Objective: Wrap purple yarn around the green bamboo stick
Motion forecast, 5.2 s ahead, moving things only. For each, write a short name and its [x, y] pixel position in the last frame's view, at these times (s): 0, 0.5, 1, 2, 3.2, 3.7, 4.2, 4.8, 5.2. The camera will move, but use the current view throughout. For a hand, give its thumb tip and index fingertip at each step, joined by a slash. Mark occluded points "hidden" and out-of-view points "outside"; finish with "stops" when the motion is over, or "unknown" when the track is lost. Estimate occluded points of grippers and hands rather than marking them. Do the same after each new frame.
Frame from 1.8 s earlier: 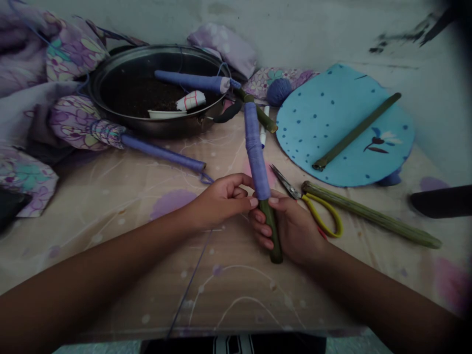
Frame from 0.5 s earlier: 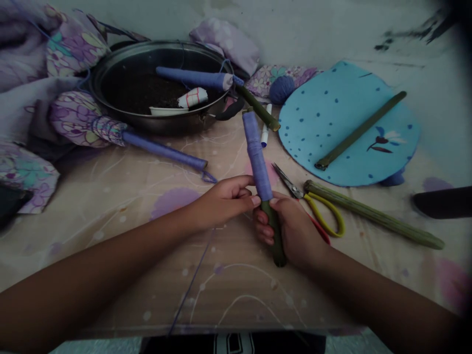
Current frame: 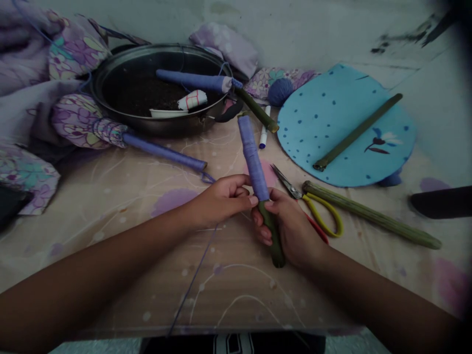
green bamboo stick partly wrapped in purple yarn: [260, 188] [258, 181] [260, 185] [264, 183] [266, 178] [264, 171] [263, 173] [258, 169] [256, 179]
left hand: [263, 200]/[266, 193] [259, 194]/[261, 187] [257, 195]/[259, 189] [253, 178]/[261, 189] [253, 196]/[265, 181] [256, 199]/[261, 180] [258, 198]/[262, 179] [260, 200]/[261, 177] [259, 202]/[265, 179]
right hand: [262, 206]/[260, 202] [263, 193]/[256, 192] [262, 200]/[257, 195] [266, 203]/[261, 197] [273, 201]/[265, 191] [269, 197]/[263, 190] [264, 203]/[264, 190] [267, 195]/[260, 191] [265, 193]/[259, 191]

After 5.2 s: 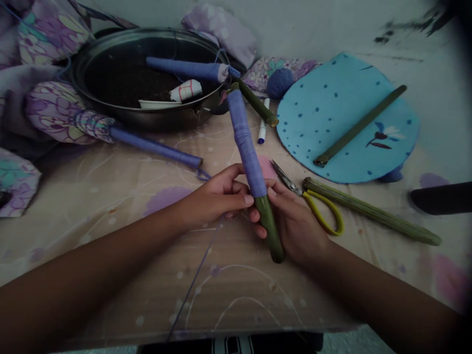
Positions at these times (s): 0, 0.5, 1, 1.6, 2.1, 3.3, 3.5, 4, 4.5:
green bamboo stick partly wrapped in purple yarn: [255, 176] [257, 173] [258, 169] [255, 175] [255, 174] [252, 177] [254, 174] [255, 185] [252, 185]
strand of purple yarn: [201, 263] [199, 263] [201, 261] [199, 271] [199, 273] [197, 281] [197, 278] [196, 284] [195, 284]
left hand: [258, 201]/[264, 176] [259, 198]/[264, 181] [260, 196]/[261, 182] [264, 200]/[263, 194] [265, 203]/[264, 193] [267, 202]/[263, 194] [267, 203]/[265, 194] [267, 201]/[260, 193] [268, 203]/[260, 196]
right hand: [264, 191]/[258, 189] [267, 191]/[259, 192] [268, 194]/[257, 189] [265, 198]/[256, 199] [268, 200]/[258, 202] [261, 200]/[261, 208] [263, 195]/[259, 209] [261, 204]/[258, 210] [262, 205]/[255, 212]

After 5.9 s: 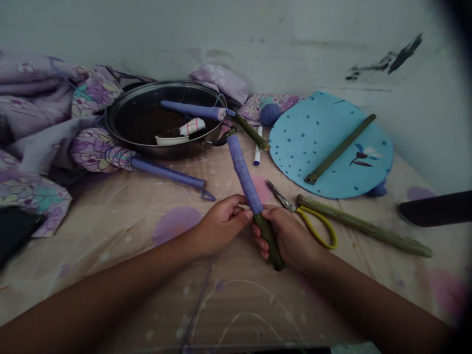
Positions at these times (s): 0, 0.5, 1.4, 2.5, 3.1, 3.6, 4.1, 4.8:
right hand: [260, 214]/[256, 221] [256, 220]/[255, 226] [254, 215]/[250, 218] [255, 216]/[250, 211] [260, 218]/[252, 214] [261, 219]/[253, 214] [260, 214]/[250, 220] [256, 213]/[248, 217]

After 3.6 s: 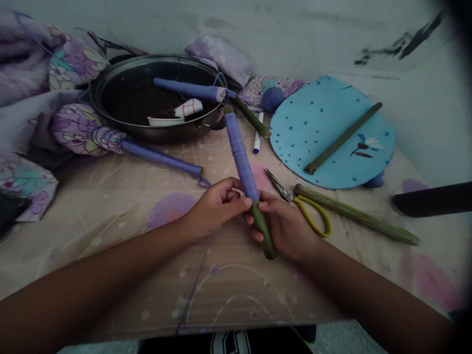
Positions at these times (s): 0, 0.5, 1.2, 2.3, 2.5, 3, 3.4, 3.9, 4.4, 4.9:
left hand: [256, 202]/[250, 194] [256, 204]/[253, 200] [255, 202]/[252, 197] [256, 202]/[251, 199] [256, 204]/[254, 201] [257, 203]/[256, 203] [257, 205]/[257, 202] [254, 204]/[256, 202] [259, 206]/[252, 197] [259, 209]/[252, 203]
right hand: [259, 206]/[250, 201] [258, 202]/[248, 207] [254, 201]/[246, 205] [254, 193]/[248, 205] [252, 197]/[248, 207] [254, 194]/[250, 211] [258, 196]/[252, 208] [257, 197]/[251, 208] [256, 204]/[251, 213] [255, 210]/[249, 213]

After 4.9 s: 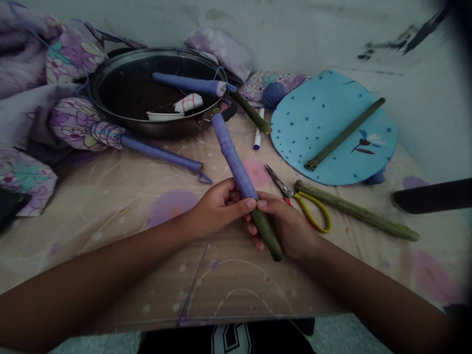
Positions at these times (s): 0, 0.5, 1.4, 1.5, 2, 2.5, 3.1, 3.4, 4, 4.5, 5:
green bamboo stick partly wrapped in purple yarn: [246, 186] [249, 179] [248, 175] [248, 178] [241, 171] [244, 175] [244, 173] [245, 170] [244, 175] [247, 173] [249, 170]
left hand: [259, 204]/[252, 198] [255, 197]/[255, 195] [258, 198]/[258, 197] [258, 199]/[257, 196] [256, 193]/[250, 190] [259, 202]/[257, 198] [258, 202]/[256, 199] [259, 201]/[257, 198] [258, 202]/[254, 198] [259, 202]/[257, 195] [260, 200]/[262, 192]
right hand: [256, 205]/[249, 208] [259, 194]/[249, 202] [258, 199]/[254, 204] [258, 198]/[254, 206] [251, 197]/[246, 201] [256, 202]/[250, 204] [258, 199]/[251, 205] [260, 202]/[254, 205] [256, 202]/[249, 210] [260, 199]/[254, 203] [257, 201]/[255, 198]

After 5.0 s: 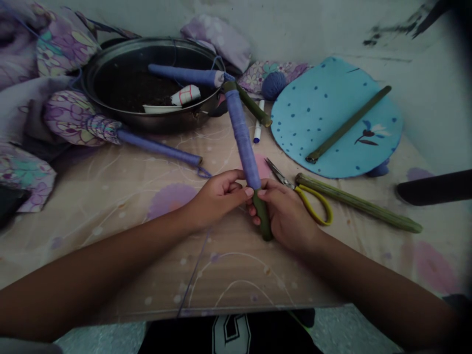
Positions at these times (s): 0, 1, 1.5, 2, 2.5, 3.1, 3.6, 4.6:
green bamboo stick partly wrapped in purple yarn: [249, 162] [248, 173] [246, 170] [244, 175] stops
left hand: [259, 193]/[261, 185] [259, 199]/[260, 194] [256, 194]/[257, 187] [260, 192]/[250, 187] [257, 199]/[256, 192] [257, 199]/[254, 190] [258, 197]/[256, 190] [256, 195]/[256, 186]
right hand: [256, 194]/[255, 191] [259, 192]/[252, 201] [254, 193]/[248, 193] [258, 191]/[250, 195] [260, 194]/[253, 201] stops

